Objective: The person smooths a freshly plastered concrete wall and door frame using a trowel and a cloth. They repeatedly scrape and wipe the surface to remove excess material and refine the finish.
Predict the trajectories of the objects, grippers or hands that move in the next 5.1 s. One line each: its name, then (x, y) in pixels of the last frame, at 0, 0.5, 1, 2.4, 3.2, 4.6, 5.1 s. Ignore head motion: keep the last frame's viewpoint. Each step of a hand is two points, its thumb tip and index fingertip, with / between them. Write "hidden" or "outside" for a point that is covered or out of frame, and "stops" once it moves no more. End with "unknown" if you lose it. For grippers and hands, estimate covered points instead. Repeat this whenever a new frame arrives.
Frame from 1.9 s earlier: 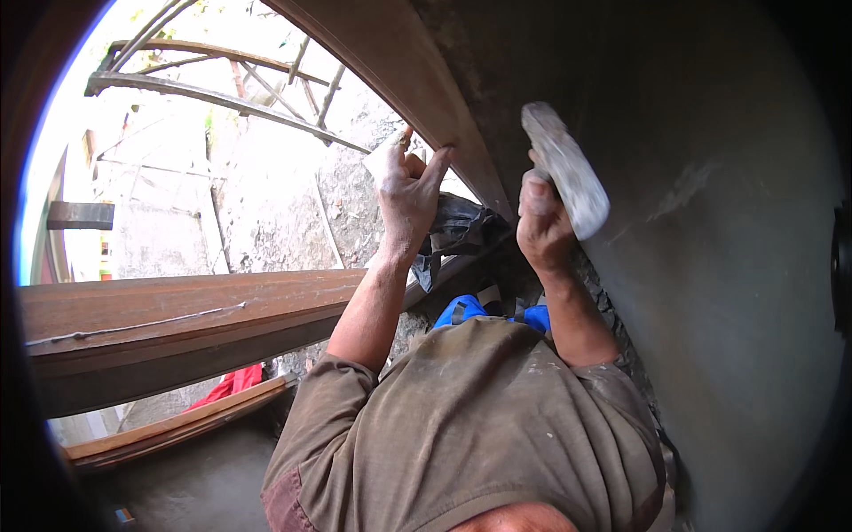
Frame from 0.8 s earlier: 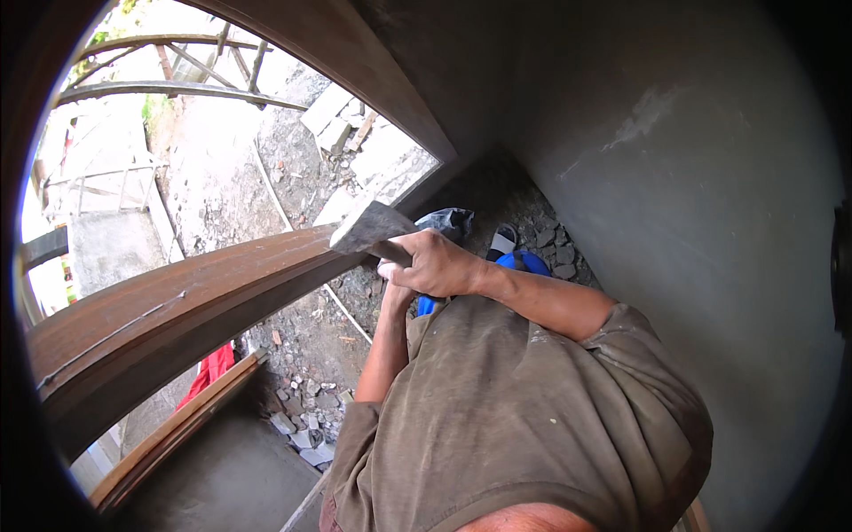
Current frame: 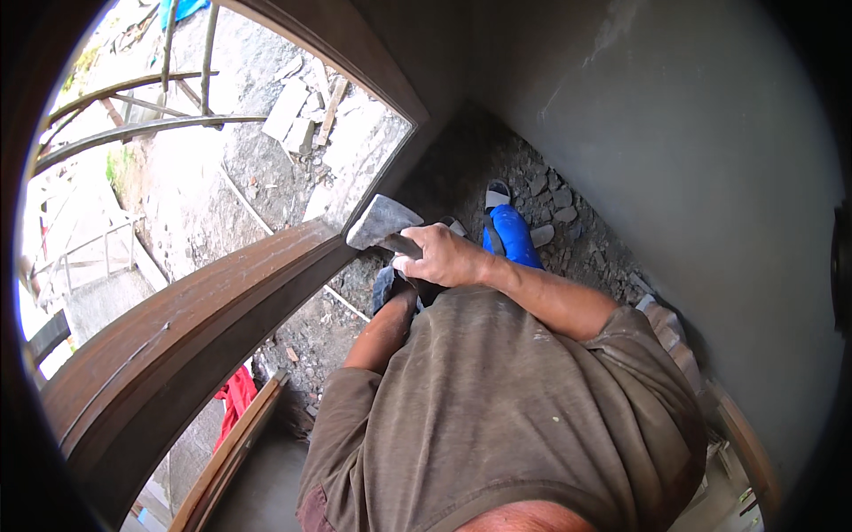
metal hatchet: (387, 227) (385, 230) (430, 192) (468, 38) (427, 0) (455, 31) (411, 34)
black plastic bag: (390, 287) (422, 214) (385, 251) (423, 134) (407, 126) (404, 138) (391, 133)
left hand: (440, 241)/(442, 235) (346, 264)/(349, 255) (407, 194)/(404, 197) (408, 78)/(401, 79) (381, 57)/(385, 50) (390, 70)/(319, 82) (388, 69)/(321, 78)
right hand: (400, 262)/(410, 251) (390, 263)/(397, 247) (417, 229)/(416, 216) (436, 65)/(435, 66) (402, 37)/(392, 26) (444, 59)/(422, 59) (405, 65)/(392, 64)

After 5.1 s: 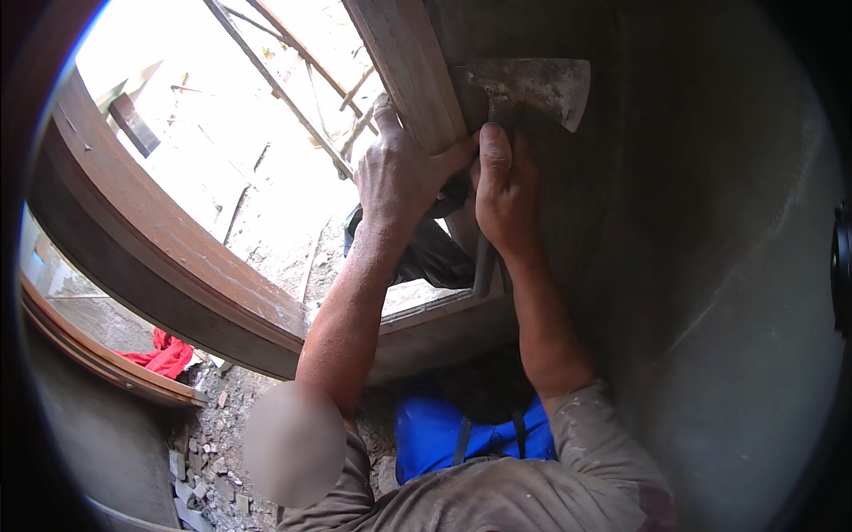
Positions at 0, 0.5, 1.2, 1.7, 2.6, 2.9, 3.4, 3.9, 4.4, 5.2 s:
metal hatchet: (516, 98) (639, 139) (659, 127) (639, 141) (535, 236) (522, 276) (557, 303) (561, 339) (562, 340) (540, 95)
black plastic bag: (419, 250) (431, 264) (431, 268) (432, 261) (455, 281) (395, 297) (447, 305) (468, 344) (474, 349) (489, 340)
left hand: (467, 149)/(385, 109) (471, 147)/(389, 112) (482, 144)/(388, 99) (482, 146)/(396, 101) (450, 177)/(409, 153) (449, 227)/(447, 208) (470, 332)/(473, 325) (493, 134)/(471, 61) (473, 121)/(463, 64) (473, 320)/(475, 317)
right hand: (485, 135)/(476, 143) (579, 149)/(535, 151) (604, 139)/(559, 136) (524, 160)/(542, 119) (482, 283)/(487, 271) (468, 312)/(469, 303) (488, 341)/(493, 337) (511, 372)/(513, 371) (514, 373)/(514, 371) (516, 136)/(534, 102)

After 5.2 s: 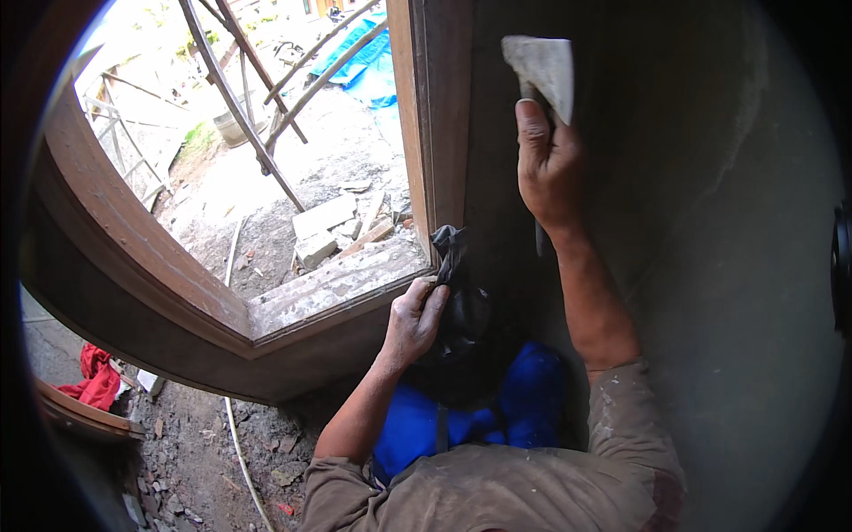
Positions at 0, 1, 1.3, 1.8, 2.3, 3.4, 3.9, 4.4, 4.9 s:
metal hatchet: (539, 80) (498, 291) (491, 319) (483, 344) (455, 337) (173, 319) (58, 382) (72, 292) (115, 280)
black plastic bag: (459, 309) (469, 361) (442, 350) (445, 374) (422, 383) (240, 463) (127, 436) (180, 465) (152, 408)
left hand: (442, 290)/(441, 289) (466, 333)/(463, 321) (450, 365)/(450, 361) (477, 390)/(481, 384) (474, 368)/(479, 365) (292, 438)/(294, 430) (132, 376)/(151, 391) (182, 371)/(194, 382) (114, 276)/(126, 281)
right hand: (519, 109)/(527, 85) (470, 325)/(470, 308) (464, 341)/(463, 336) (465, 374)/(461, 368) (444, 368)/(447, 372) (194, 434)/(217, 460) (95, 454)/(100, 477) (103, 395)/(105, 415) (142, 395)/(147, 416)

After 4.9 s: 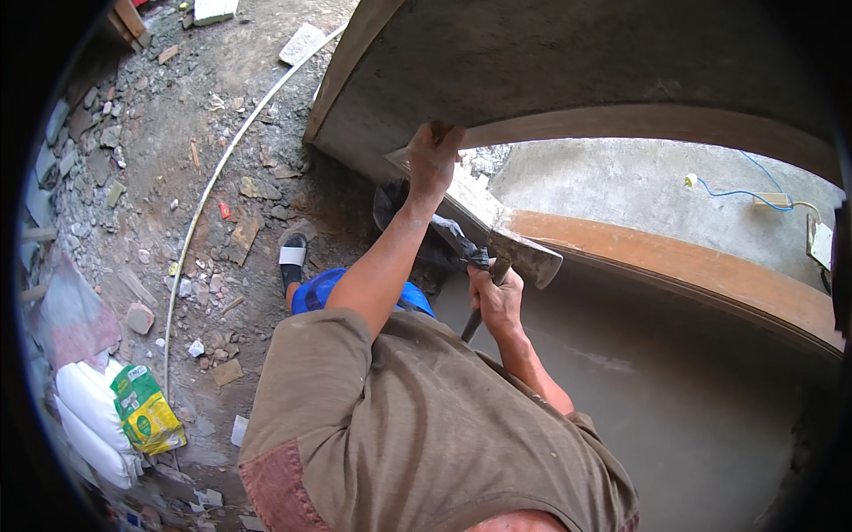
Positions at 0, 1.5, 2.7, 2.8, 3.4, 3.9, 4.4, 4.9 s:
metal hatchet: (519, 261) (538, 266) (527, 238) (524, 222) (466, 133) (456, 154) (453, 150) (446, 150)
black plastic bag: (429, 233) (496, 190) (514, 175) (512, 173) (526, 166) (540, 178) (538, 169) (533, 167)
left hand: (459, 128)/(457, 135) (480, 120)/(470, 127) (482, 115)/(478, 127) (481, 118)/(476, 127) (484, 134)/(480, 121) (461, 157)/(480, 138) (457, 144)/(476, 128) (450, 142)/(457, 129)
right hand: (473, 266)/(476, 280) (525, 271)/(511, 264) (525, 262)/(533, 232) (526, 247)/(535, 214) (494, 168)/(503, 134) (483, 186)/(496, 151) (479, 182)/(493, 141) (484, 176)/(495, 137)

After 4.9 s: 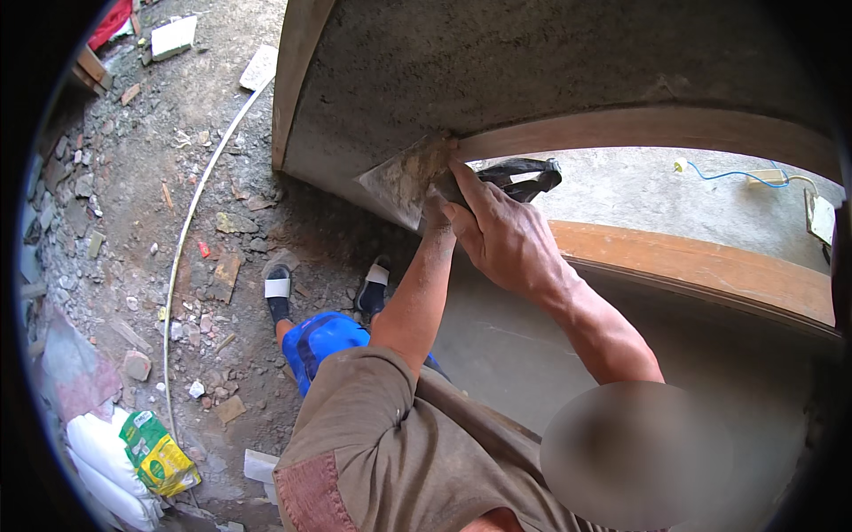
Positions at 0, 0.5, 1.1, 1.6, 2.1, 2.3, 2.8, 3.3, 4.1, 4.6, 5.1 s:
metal hatchet: (411, 181) (430, 152) (427, 174) (410, 154) (358, 189) (405, 158) (416, 154) (403, 212) (389, 163) (339, 162) (411, 195)
black plastic bag: (514, 178) (509, 183) (406, 253) (275, 289) (274, 283) (267, 285) (242, 282) (187, 189) (219, 51) stops
left hand: (420, 161)/(428, 145) (438, 149)/(443, 139) (383, 181)/(377, 187) (236, 228)/(238, 249) (236, 221)/(239, 242) (226, 227)/(231, 248) (197, 228)/(204, 249) (184, 92)/(172, 79) outside outside outside
right hand: (458, 207)/(466, 158) (464, 194)/(474, 152) (453, 219)/(465, 213) (426, 195)/(445, 197) (404, 211)/(424, 206) (423, 196)/(440, 203) (425, 198)/(440, 206) (413, 242)/(423, 237) (379, 183)/(399, 211) (371, 182)/(395, 208) (391, 195)/(361, 196)

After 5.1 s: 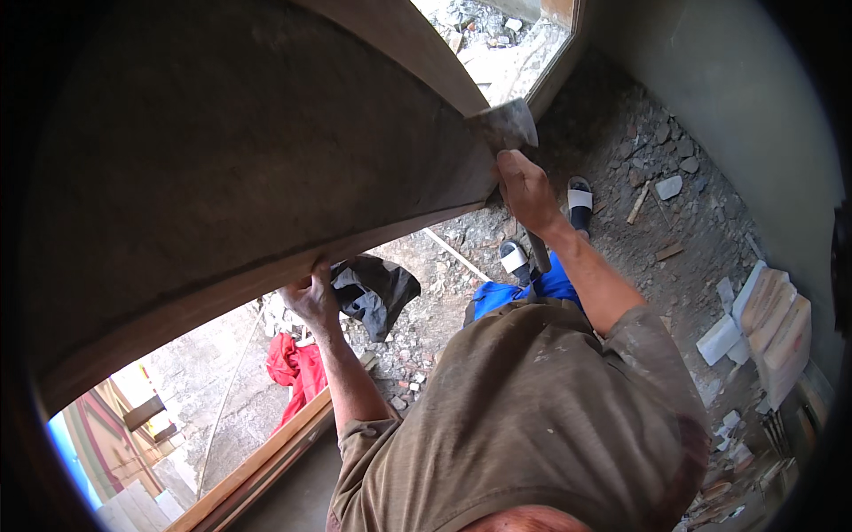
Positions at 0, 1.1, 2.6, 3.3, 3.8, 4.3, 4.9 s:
metal hatchet: (505, 133) (478, 123) (500, 309) (412, 361) (313, 342) (250, 247) (294, 100)
black plastic bag: (373, 293) (374, 286) (554, 343) (443, 322) hidden hidden (342, 137)
left hand: (320, 259)/(298, 251) (324, 246)/(278, 235) (519, 311)/(521, 291) (472, 316)/(472, 310) (397, 311)/(399, 309) (353, 248)/(355, 247) (360, 133)/(364, 131)
right hand: (502, 157)/(503, 176) (467, 160)/(470, 157) (513, 350)/(515, 346) (425, 386)/(432, 378) (317, 359)/(328, 352) (252, 264)/(263, 259) (275, 118)/(291, 117)

